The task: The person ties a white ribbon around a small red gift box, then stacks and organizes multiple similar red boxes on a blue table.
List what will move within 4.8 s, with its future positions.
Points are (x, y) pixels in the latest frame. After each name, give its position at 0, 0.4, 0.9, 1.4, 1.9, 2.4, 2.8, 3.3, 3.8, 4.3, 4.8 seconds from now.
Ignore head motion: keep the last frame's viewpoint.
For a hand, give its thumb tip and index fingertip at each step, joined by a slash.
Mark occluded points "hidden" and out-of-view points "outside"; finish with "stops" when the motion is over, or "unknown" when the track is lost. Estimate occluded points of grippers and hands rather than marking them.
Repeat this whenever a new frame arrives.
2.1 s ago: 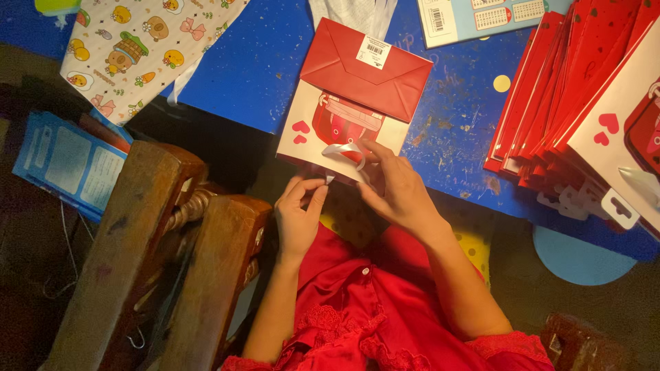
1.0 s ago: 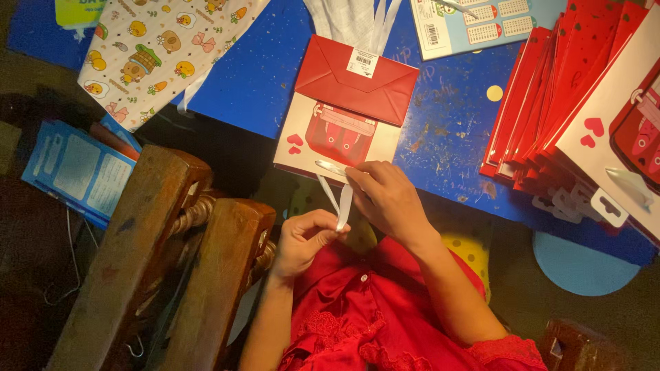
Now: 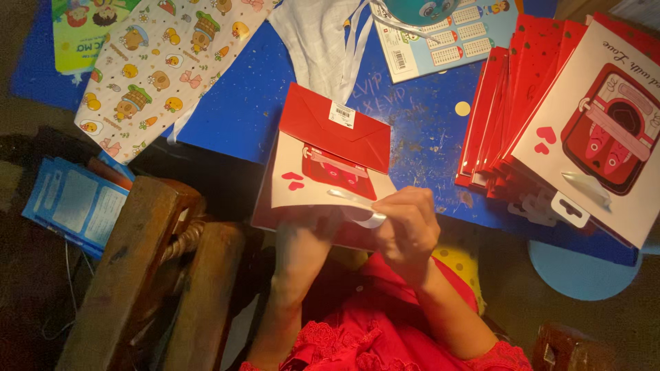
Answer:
red and cream paper gift bag: (328, 167) (364, 166) (359, 181) (352, 181) (341, 184) (336, 189) (292, 187) (287, 118) (347, 134) (382, 158) (385, 163)
white ribbon handle: (363, 214) (408, 212) (393, 233) (362, 187) (362, 189) (337, 208) (240, 196) hidden hidden hidden hidden
white ribbon handle: (351, 43) (351, 43) (351, 43) (351, 43) (351, 43) (351, 43) (353, 69) (383, 99) (448, 161) (426, 179) (424, 178)
left hand: (336, 219)/(328, 225) (366, 258)/(353, 238) (347, 233)/(349, 218) (347, 239)/(352, 227) (332, 245)/(341, 230) (316, 250)/(326, 236) (258, 225)/(244, 224) (246, 183)/(242, 189) (304, 175)/(300, 175) (339, 191)/(328, 168) (340, 199)/(335, 179)
right hand: (385, 214)/(380, 205) (421, 196)/(421, 185) (457, 217)/(452, 178) (391, 226)/(391, 183) (389, 204)/(392, 175) (388, 144)/(374, 134) (353, 121)/(353, 114) (362, 118)/(362, 111) (488, 184)/(495, 180) (347, 173)/(347, 166) (342, 177)/(344, 169)

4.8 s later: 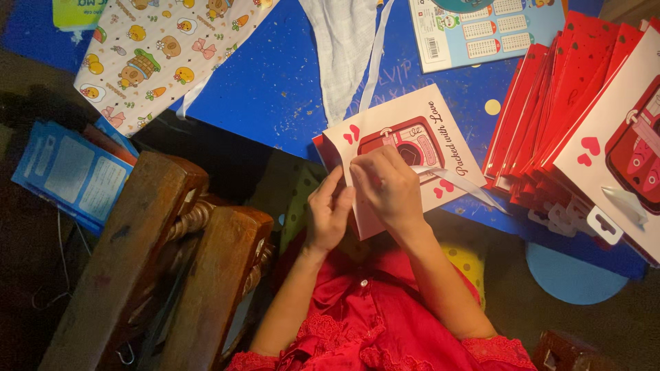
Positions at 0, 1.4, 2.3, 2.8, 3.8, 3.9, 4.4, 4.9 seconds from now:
white ribbon handle: (449, 178) (377, 185) (378, 142) (378, 137) (389, 133) (391, 133) (392, 136) (383, 143)
left hand: (349, 190)/(345, 168) (331, 171)/(337, 168) (335, 183)/(339, 171) (340, 186)/(344, 180) (352, 185)/(354, 185) (354, 184)/(356, 184) (355, 188)/(350, 187) (340, 186)/(343, 177)
right hand: (355, 168)/(358, 160) (409, 206)/(400, 187) (384, 202)/(380, 189) (371, 210)/(366, 195) (356, 213)/(364, 196) (354, 214)/(365, 193) (361, 210)/(367, 185) (374, 204)/(379, 178)

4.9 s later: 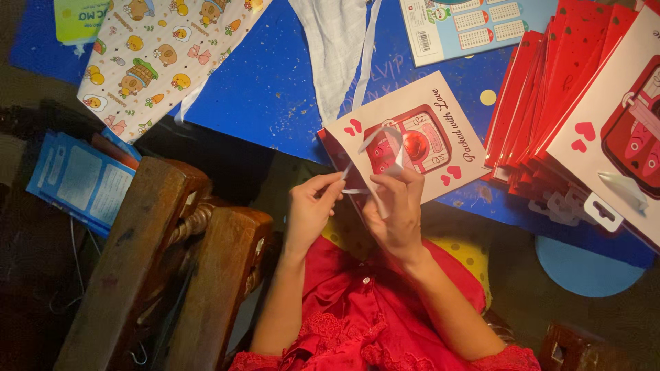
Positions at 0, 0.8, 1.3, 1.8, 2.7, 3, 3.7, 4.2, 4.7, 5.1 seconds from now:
red and cream paper gift bag: (402, 149) (404, 147) (406, 146) (406, 148) (401, 155) (402, 154) (421, 152) (491, 122) outside (621, 120)
white ribbon handle: hidden hidden hidden hidden hidden hidden (404, 203) (421, 199) hidden hidden
white ribbon handle: (382, 139) (344, 165) (358, 166) (369, 171) (355, 184) (356, 184) hidden hidden hidden hidden
left hand: (341, 184)/(344, 175) (335, 177)/(337, 169) (348, 182)/(346, 179) (362, 198)/(353, 182) (330, 188)/(323, 188) (350, 190)/(336, 192) (387, 217)/(401, 208) (401, 219)/(410, 213) (529, 191)/(552, 149) (538, 187)/(548, 136)
right hand: (375, 200)/(378, 174) (377, 199)/(382, 178) (386, 197)/(391, 184) (378, 200)/(377, 192) (392, 221)/(395, 211) (413, 220)/(413, 219) (405, 224)/(405, 206) (434, 213)/(449, 206) (631, 227)/outside (515, 176)/(563, 155)

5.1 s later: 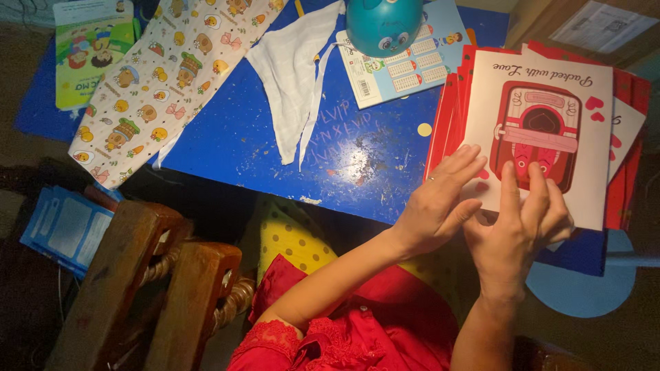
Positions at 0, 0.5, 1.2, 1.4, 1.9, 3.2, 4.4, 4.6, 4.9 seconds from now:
white ribbon strip: (316, 103) (316, 103) (321, 95) (319, 116) (304, 127) (323, 132) (306, 172) (295, 149) (293, 148)
white ribbon strip: (165, 151) (165, 151) (165, 151) (165, 151) (180, 164) (315, 162) (316, 187) (303, 173) (292, 171)
left hand: (480, 203)/(480, 158) (358, 150)/(346, 124) (317, 163)/(311, 161) (293, 137)/(290, 134) (222, 128)/(192, 119) (294, 165)/(296, 157) (308, 79)/(324, 97) (309, 53)/(319, 64) (333, 56)/(284, 13)
right hand: (465, 196)/(503, 174) (457, 249)/(483, 220) (322, 173)/(310, 153) (328, 163)/(319, 159) (239, 135)/(223, 127) (355, 120)/(342, 112) (367, 200)/(373, 175) (353, 196)/(354, 173) (351, 196)/(351, 171)

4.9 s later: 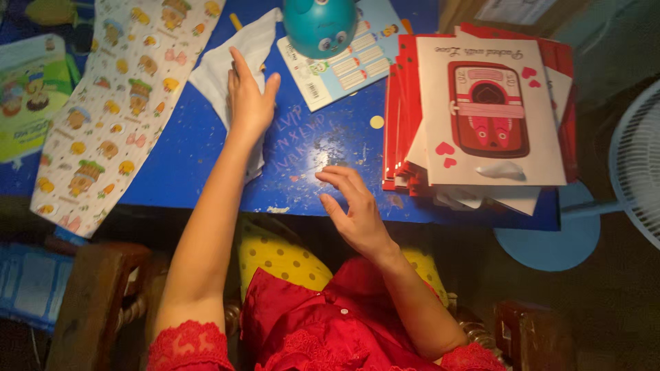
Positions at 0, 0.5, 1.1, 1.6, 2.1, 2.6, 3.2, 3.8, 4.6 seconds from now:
red and cream paper gift bag: (489, 110) (480, 114) (484, 108) (536, 92) (510, 89) (499, 75) (504, 81) (503, 80) (488, 108)
stack of red gift bags: (476, 113) (476, 113) (469, 128) (473, 119) (466, 122) stops
white ribbon strip: (256, 160) (227, 147) stops
white ribbon strip: (259, 183) (241, 183) stops
left hand: (282, 63)/(224, 28) (450, 157)/(426, 96) (440, 120)/(434, 79) (447, 168)/(434, 120) (440, 103)/(439, 72) (466, 166)/(460, 106) (443, 116)/(465, 64) (473, 147)/(461, 68) (479, 155)/(438, 96)
right hand: (321, 197)/(317, 173) (498, 166)/(545, 134) (475, 199)/(505, 143) (553, 161)/(544, 144) (493, 176)/(533, 133) (544, 146)/(534, 106) (534, 165)/(538, 122) (540, 154)/(538, 123) (523, 138)/(558, 116)

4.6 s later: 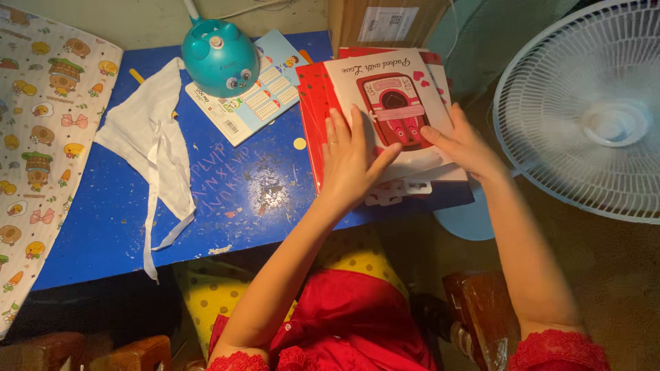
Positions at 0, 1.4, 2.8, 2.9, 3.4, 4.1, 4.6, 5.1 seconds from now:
red and cream paper gift bag: (394, 111) (299, 136) (284, 138) (282, 137) (271, 134) (267, 133) (275, 129) (270, 125)
stack of red gift bags: (379, 124) (297, 145) (286, 143) (284, 142) (278, 137) (275, 138) (278, 132) (270, 134)
white ribbon handle: (415, 160) (275, 181) (238, 177) (235, 174) (216, 163) (209, 157) (213, 149) (208, 133)
left hand: (397, 152)/(350, 109) (260, 151)/(233, 117) (319, 216)/(301, 191) (314, 213)/(296, 188) (283, 219)/(268, 182) (321, 235)/(316, 224) (260, 185)/(310, 177) (263, 167)/(281, 152)
right hand: (428, 130)/(451, 106) (318, 184)/(311, 176) (303, 202)/(275, 165) (298, 202)/(272, 164) (280, 212)/(256, 162) (280, 207)/(261, 160) (219, 134)/(226, 83) (220, 115)/(243, 68)

